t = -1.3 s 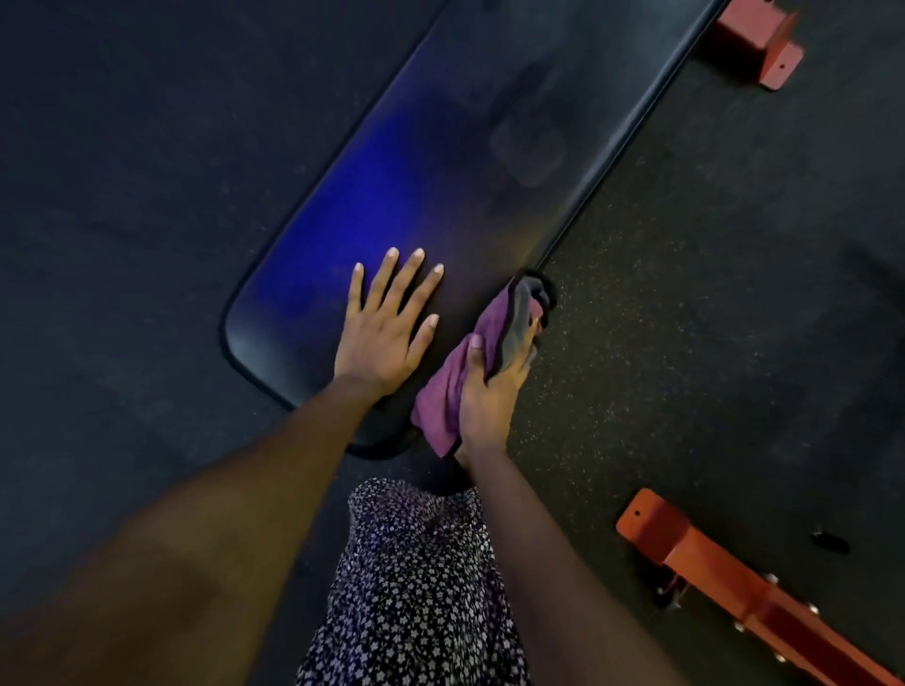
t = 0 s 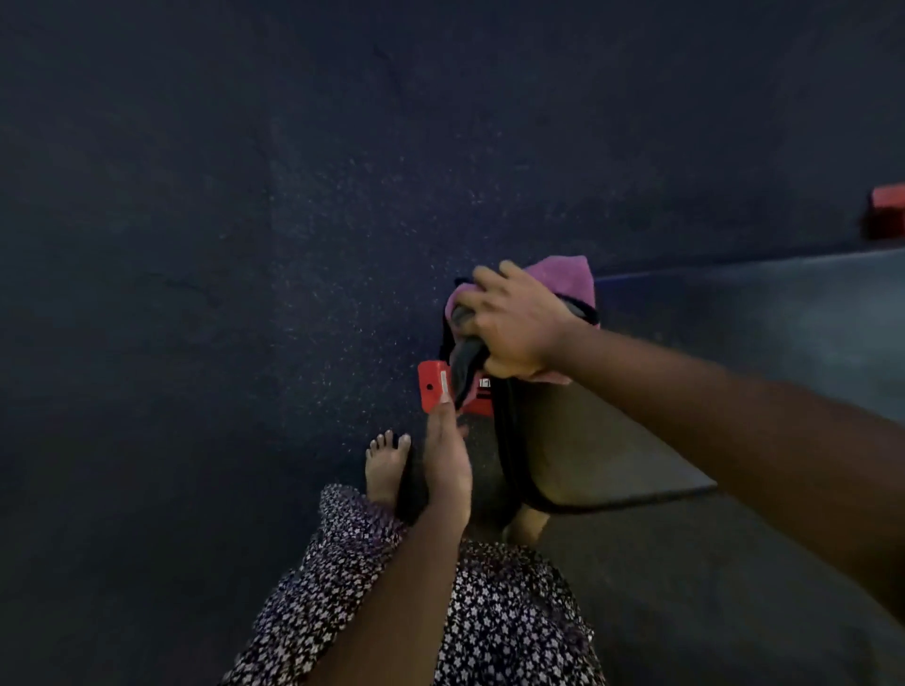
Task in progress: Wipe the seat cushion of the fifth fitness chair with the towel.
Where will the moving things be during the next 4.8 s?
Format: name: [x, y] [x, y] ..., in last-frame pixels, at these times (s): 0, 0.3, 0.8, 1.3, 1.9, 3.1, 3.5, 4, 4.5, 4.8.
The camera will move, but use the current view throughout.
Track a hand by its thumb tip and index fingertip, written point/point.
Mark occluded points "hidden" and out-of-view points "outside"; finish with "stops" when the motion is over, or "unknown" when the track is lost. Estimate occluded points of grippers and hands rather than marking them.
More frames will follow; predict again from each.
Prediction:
pink and grey towel: [520, 314] [513, 295] [536, 280] [647, 266] outside outside outside outside outside outside
left hand: [454, 396]/[461, 392] [447, 414]/[431, 403] [503, 358]/[477, 367] [657, 366]/[625, 322] [813, 353]/[792, 300] outside outside outside outside outside
right hand: [474, 348]/[461, 312] [486, 369]/[448, 327] [489, 302]/[470, 269] [600, 255]/[594, 229] [864, 234]/[860, 214] outside outside outside outside outside

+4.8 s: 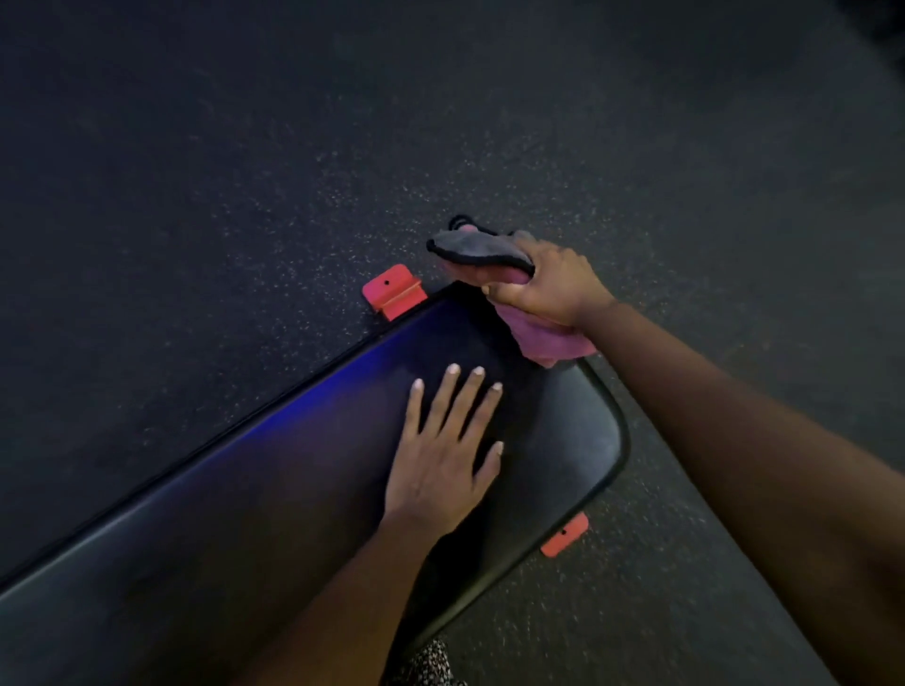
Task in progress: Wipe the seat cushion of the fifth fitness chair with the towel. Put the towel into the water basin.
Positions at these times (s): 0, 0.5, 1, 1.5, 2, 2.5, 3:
pink and grey towel: [512, 290] [634, 453] outside outside outside outside outside
left hand: [491, 442]/[485, 384] [490, 442]/[486, 382] [474, 627]/[492, 548] outside outside outside outside
right hand: [488, 291]/[501, 250] [611, 442]/[643, 389] outside outside outside outside outside

